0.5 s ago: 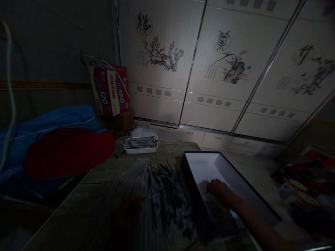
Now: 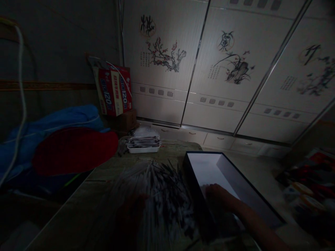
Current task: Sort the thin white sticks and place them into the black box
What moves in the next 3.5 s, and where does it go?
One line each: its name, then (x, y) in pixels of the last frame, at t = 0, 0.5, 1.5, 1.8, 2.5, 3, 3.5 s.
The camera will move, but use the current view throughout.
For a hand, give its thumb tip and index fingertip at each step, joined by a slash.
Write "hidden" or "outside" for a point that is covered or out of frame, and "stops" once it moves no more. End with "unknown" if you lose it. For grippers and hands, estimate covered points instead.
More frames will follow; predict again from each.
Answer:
thin white wrapped stick: hidden hidden hidden hidden hidden (153, 206) (154, 214)
right hand: (210, 197)/(209, 200) (198, 198)/(194, 190) (148, 226)/(155, 222) (153, 222)/(154, 220) (156, 215)/(153, 213) (155, 216)/(152, 215) (156, 220)/(155, 214)

